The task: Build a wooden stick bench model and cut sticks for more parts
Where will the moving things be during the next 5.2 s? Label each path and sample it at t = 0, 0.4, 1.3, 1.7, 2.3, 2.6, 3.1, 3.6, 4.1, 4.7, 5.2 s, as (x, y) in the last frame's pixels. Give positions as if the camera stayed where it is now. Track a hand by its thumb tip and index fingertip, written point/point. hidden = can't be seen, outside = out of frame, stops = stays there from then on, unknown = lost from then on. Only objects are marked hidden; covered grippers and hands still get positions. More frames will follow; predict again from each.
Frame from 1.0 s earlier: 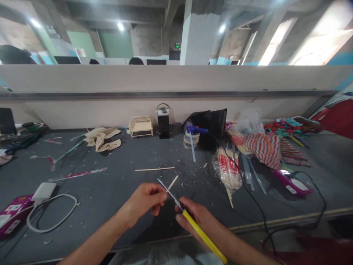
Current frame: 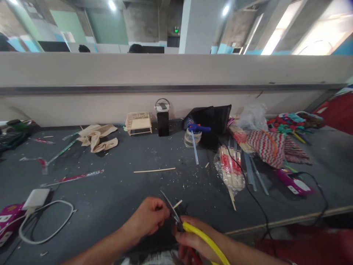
scissors with red and yellow handles: (184, 226) (183, 233) (184, 231) (184, 234) (183, 237) (183, 230) (182, 235) (191, 217) (211, 213) (215, 213) (213, 201)
short wooden stick: (174, 208) (174, 215) (174, 213) (174, 216) (174, 216) (174, 213) hidden hidden hidden hidden (186, 200)
left hand: (171, 211)/(166, 219) (170, 219)/(167, 228) (167, 229)/(171, 229) (166, 232)/(170, 229) (165, 229)/(168, 232) (165, 227)/(169, 229) (166, 229)/(167, 230) (139, 193)/(138, 200) (184, 173)/(186, 176) (211, 166)/(208, 163) (188, 197)/(187, 201)
right hand: (172, 237)/(175, 235) (186, 263)/(176, 245) (185, 258)/(179, 256) unknown

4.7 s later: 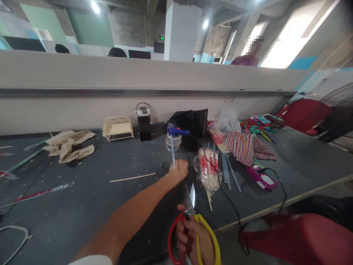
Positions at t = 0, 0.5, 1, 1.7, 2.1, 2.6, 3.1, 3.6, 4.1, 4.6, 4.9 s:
scissors with red and yellow handles: (191, 218) (183, 209) (173, 212) (173, 211) (171, 214) (170, 212) (165, 220) (160, 224) (156, 229) (159, 231) (158, 225)
short wooden stick: hidden (160, 209) (160, 217) (157, 202) (157, 200) (154, 199) hidden hidden hidden hidden (144, 206)
small wooden stick piece: hidden (163, 201) (164, 215) (159, 199) (159, 198) (155, 197) hidden hidden hidden hidden hidden
left hand: (190, 169)/(188, 167) (162, 205)/(161, 209) (162, 210)/(164, 215) (159, 201)/(161, 203) (160, 202)/(164, 204) (157, 201)/(158, 201) (152, 204)/(154, 204) (151, 211)/(153, 208) (151, 211)/(151, 214) (151, 211)/(150, 217) (148, 207)/(148, 212)
right hand: (185, 221)/(179, 205) (171, 208)/(179, 188) (165, 205)/(169, 190) (165, 205)/(169, 188) (162, 209)/(167, 191) (164, 212)/(165, 193) (166, 218)/(162, 198) (165, 220)/(157, 198) (163, 221)/(151, 205) (163, 218)/(156, 217) (162, 212)/(157, 211)

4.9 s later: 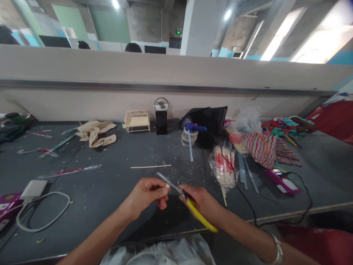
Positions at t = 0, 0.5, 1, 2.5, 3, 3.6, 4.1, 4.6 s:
scissors with red and yellow handles: (187, 201) (187, 195) (188, 200) (183, 188) (187, 189) stops
short wooden stick: (167, 188) (162, 184) hidden (154, 180) (165, 193) (163, 188) (138, 170) (127, 164)
left hand: (171, 189)/(170, 194) (165, 187)/(166, 188) (167, 196)/(167, 196) (157, 182)/(157, 182) (171, 195)/(172, 199) (164, 190)/(167, 190) (142, 174)/(142, 175) (131, 167)/(132, 166)
right hand: (181, 197)/(176, 196) (182, 193)/(175, 183) (191, 200)/(177, 193) (185, 188)/(180, 180) (168, 192)/(167, 196) (166, 182)/(164, 187) (168, 165)/(165, 166) (166, 181)/(165, 182)

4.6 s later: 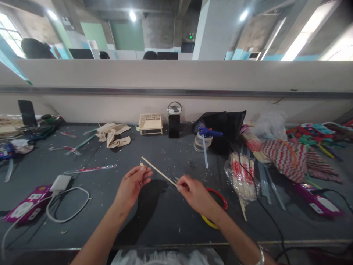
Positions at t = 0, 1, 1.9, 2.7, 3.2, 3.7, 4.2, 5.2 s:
short wooden stick: (142, 166) (145, 164) hidden (178, 211) (176, 203) (172, 191) (170, 185) (153, 184)
long thin wooden stick: (161, 172) (170, 185) (164, 191) stops
left hand: (146, 169)/(146, 168) (151, 167)/(151, 167) (181, 211)/(182, 218) (178, 217)/(181, 221) (176, 207)/(177, 206) unknown
right hand: (180, 186)/(178, 188) (179, 205)/(177, 207) (182, 204)/(181, 210) (181, 210)/(178, 210) (181, 204)/(178, 202) (177, 196)/(173, 195) (184, 196)/(183, 191) (175, 208)/(174, 213)

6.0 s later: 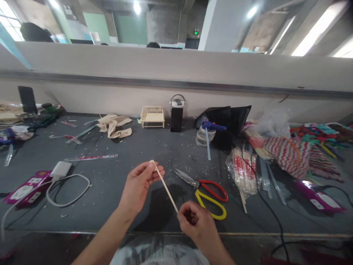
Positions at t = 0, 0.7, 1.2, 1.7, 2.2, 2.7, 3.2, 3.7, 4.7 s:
short wooden stick: (152, 163) (157, 167) (163, 170) (159, 166) (157, 165) (157, 165) (158, 172) (158, 172) (160, 164)
long thin wooden stick: (166, 188) (171, 206) (184, 201) (190, 176) (173, 167) (175, 160) (174, 161) (173, 161) (173, 146)
left hand: (155, 165)/(157, 164) (160, 170)/(161, 171) (166, 173)/(166, 171) (161, 165)/(162, 167) (158, 166)/(161, 167) (160, 166)/(158, 175) (161, 171)/(161, 180) (161, 172)/(161, 181) (163, 166)/(162, 172)
right hand: (179, 217)/(181, 221) (171, 212)/(169, 213) (177, 194)/(176, 199) (188, 179)/(179, 174) (168, 170)/(162, 168) (172, 164)/(165, 163) (175, 166)/(165, 166) (176, 166)/(165, 166) (203, 202)/(197, 184)

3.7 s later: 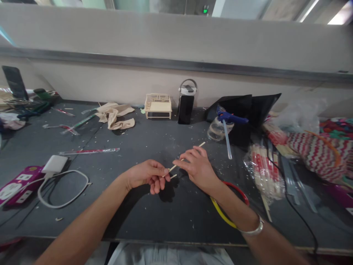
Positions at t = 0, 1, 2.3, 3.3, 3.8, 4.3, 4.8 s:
scissors with red and yellow handles: (222, 193) (213, 189) (193, 184) (192, 186) (190, 180) (195, 191) (197, 189)
short wooden stick: (167, 172) (170, 162) (174, 168) hidden hidden hidden hidden
long thin wooden stick: (184, 158) (186, 141) (191, 150) (191, 161) (189, 161) (194, 167) (194, 169)
left hand: (171, 172)/(170, 182) (174, 165)/(172, 171) (176, 171)/(169, 182) (181, 177)/(176, 185) (177, 174)/(172, 183) (178, 181)/(177, 191) (181, 181)/(177, 192)
right hand: (187, 163)/(174, 163) (221, 207)/(212, 186) (183, 188)/(185, 187) (186, 195)/(184, 193) (189, 193)/(183, 188) (192, 208)/(186, 200) (192, 205)/(190, 203)

